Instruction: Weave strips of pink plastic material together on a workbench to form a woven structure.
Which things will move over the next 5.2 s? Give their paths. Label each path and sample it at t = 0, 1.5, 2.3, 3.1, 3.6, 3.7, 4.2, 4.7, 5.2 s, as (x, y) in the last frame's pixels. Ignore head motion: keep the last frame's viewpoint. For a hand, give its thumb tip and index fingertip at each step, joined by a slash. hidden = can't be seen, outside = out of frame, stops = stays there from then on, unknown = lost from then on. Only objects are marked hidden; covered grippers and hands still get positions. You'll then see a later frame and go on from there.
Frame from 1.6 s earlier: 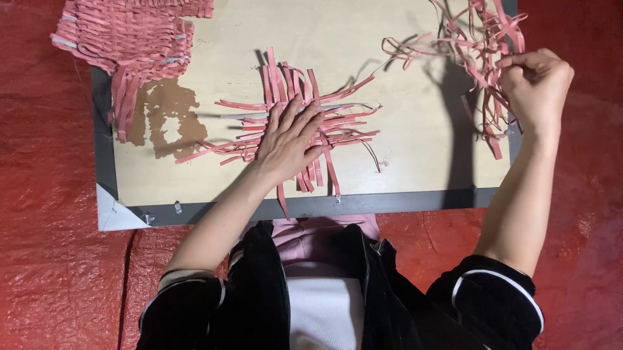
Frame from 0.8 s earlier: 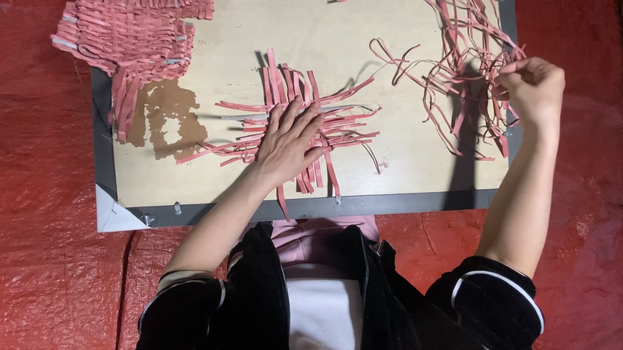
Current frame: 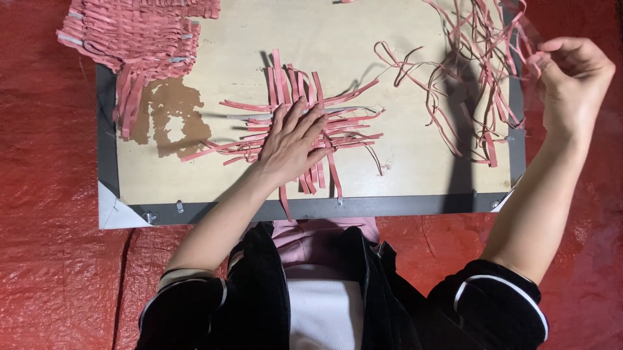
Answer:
small pink woven mat with loose ends: (299, 130) (299, 130) (299, 130) (299, 130) (299, 130) (299, 130) (304, 122) (294, 103) (295, 109)
long pink plastic strip: hidden (500, 89) (393, 130) (371, 112) (391, 111) (414, 109) (481, 118) (478, 111) (411, 102)
left hand: (328, 149)/(327, 114) (327, 149)/(327, 114) (311, 130)/(321, 118) (229, 128)/(255, 110) (216, 120)/(241, 106) (239, 130)/(263, 117) (312, 171)/(314, 148) (285, 157)/(277, 151) (276, 154)/(268, 130)
right hand: (532, 49)/(544, 46) (517, 67)/(522, 48) (381, 198)/(381, 177) (376, 155)/(384, 118) (387, 150)/(382, 145) (402, 147)/(398, 142) (455, 146)/(453, 147) (452, 140)/(449, 140) (403, 131)/(401, 133)

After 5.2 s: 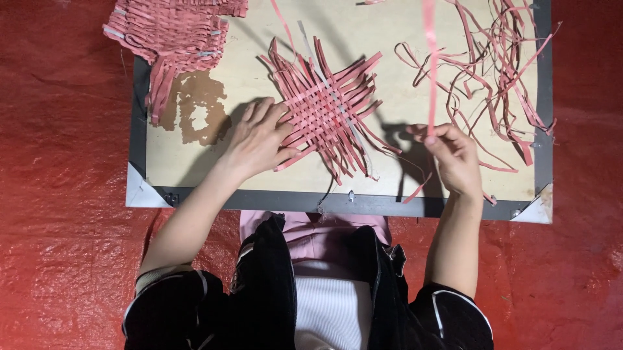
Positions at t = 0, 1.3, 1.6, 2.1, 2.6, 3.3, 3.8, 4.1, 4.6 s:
small pink woven mat with loose ends: (316, 111) (321, 113) (323, 112) (329, 108) stops
long pink plastic strip: (432, 107) (344, 98) (345, 97) (344, 100) (351, 90) (374, 54) (354, 29) (357, 24) (374, 10)
left hand: (295, 153)/(289, 130) (296, 122)/(298, 111) (295, 125)/(298, 110) (305, 124)/(305, 114) (325, 101)/(312, 97) (327, 101)/(329, 86) (309, 108)/(343, 89) (330, 107)/(337, 82) (309, 113)/(345, 92)
right hand: (422, 136)/(421, 138) (366, 133)/(369, 130) (366, 132)/(369, 134) (367, 131)/(371, 135) (370, 118)/(366, 122) (396, 70)/(388, 69) (379, 44)/(378, 51) (379, 42)/(376, 47) (387, 35)/(383, 36)

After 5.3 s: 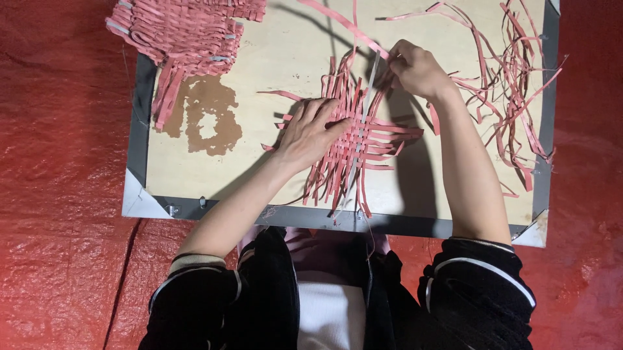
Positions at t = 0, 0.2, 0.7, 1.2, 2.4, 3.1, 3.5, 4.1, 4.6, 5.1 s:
long pink plastic strip: (370, 42) (370, 45) (372, 55) (385, 57) (377, 57) (365, 74) (359, 83) (375, 70) (362, 82) (365, 76)
left hand: (327, 134)/(355, 115) (346, 122)/(337, 98) (323, 134)/(357, 117) (325, 133)/(358, 116) (322, 134)/(358, 118) (344, 136)/(350, 122) (345, 135)/(350, 123) (344, 136)/(350, 123) (345, 133)/(348, 103) (344, 133)/(355, 104)
right hand: (398, 64)/(390, 66) (395, 76)/(388, 72) (395, 75)/(395, 73) (388, 87)/(385, 80) (374, 80)/(379, 83) (367, 97)/(368, 93) (373, 104)/(368, 100) (375, 96)/(372, 89) (364, 104)/(361, 107) (367, 95)/(362, 102)

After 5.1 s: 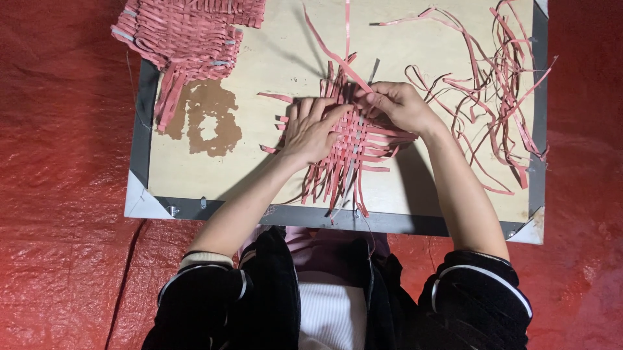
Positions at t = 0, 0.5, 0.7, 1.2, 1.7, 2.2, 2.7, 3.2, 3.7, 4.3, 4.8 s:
long pink plastic strip: (357, 79) (357, 78) (357, 77) (361, 69) (344, 94) (351, 75) (365, 76) (362, 76) (359, 75) (344, 85) (342, 86)
right hand: (360, 97)/(356, 104) (370, 95)/(360, 90) (369, 97)/(359, 90) (367, 86)/(360, 82) (353, 97)/(342, 92) (366, 92)/(357, 92) (368, 95)/(363, 96) (366, 96)/(359, 98) (362, 92)/(357, 96) (354, 103)/(350, 100) (356, 104)/(349, 103)

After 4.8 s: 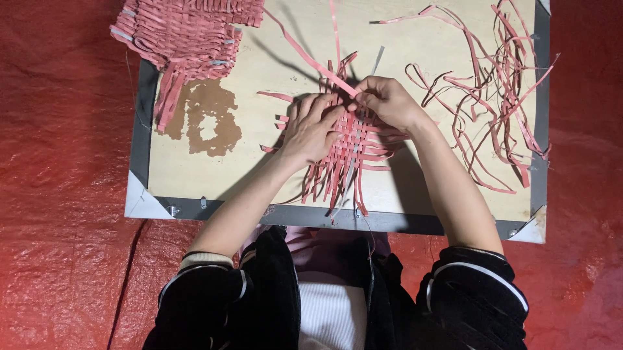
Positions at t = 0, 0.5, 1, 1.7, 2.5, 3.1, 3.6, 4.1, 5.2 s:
long pink plastic strip: (342, 84) (343, 83) (359, 75) (349, 81) (347, 86) (349, 88) (347, 89) (346, 90) (342, 94)
left hand: (339, 135)/(343, 111) (340, 135)/(338, 108) (338, 135)/(337, 108) (330, 85)/(328, 81) (334, 86)/(335, 80) (335, 86)/(330, 79) (339, 89)/(337, 89) (327, 90)/(334, 85) (314, 84)/(332, 72)

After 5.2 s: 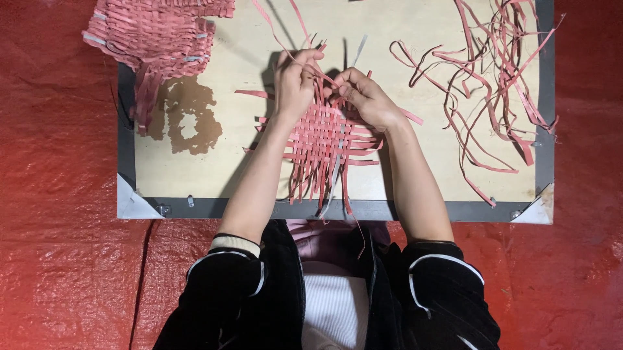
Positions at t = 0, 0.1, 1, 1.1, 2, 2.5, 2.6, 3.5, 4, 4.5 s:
left hand: (301, 71)/(319, 56) (302, 73)/(319, 57) (307, 80)/(310, 63) (310, 79)/(310, 66) (304, 76)/(315, 65) (311, 78)/(308, 69) (316, 75)/(315, 53) (323, 61)/(319, 58) (320, 64)/(314, 69) (315, 62)/(309, 61)

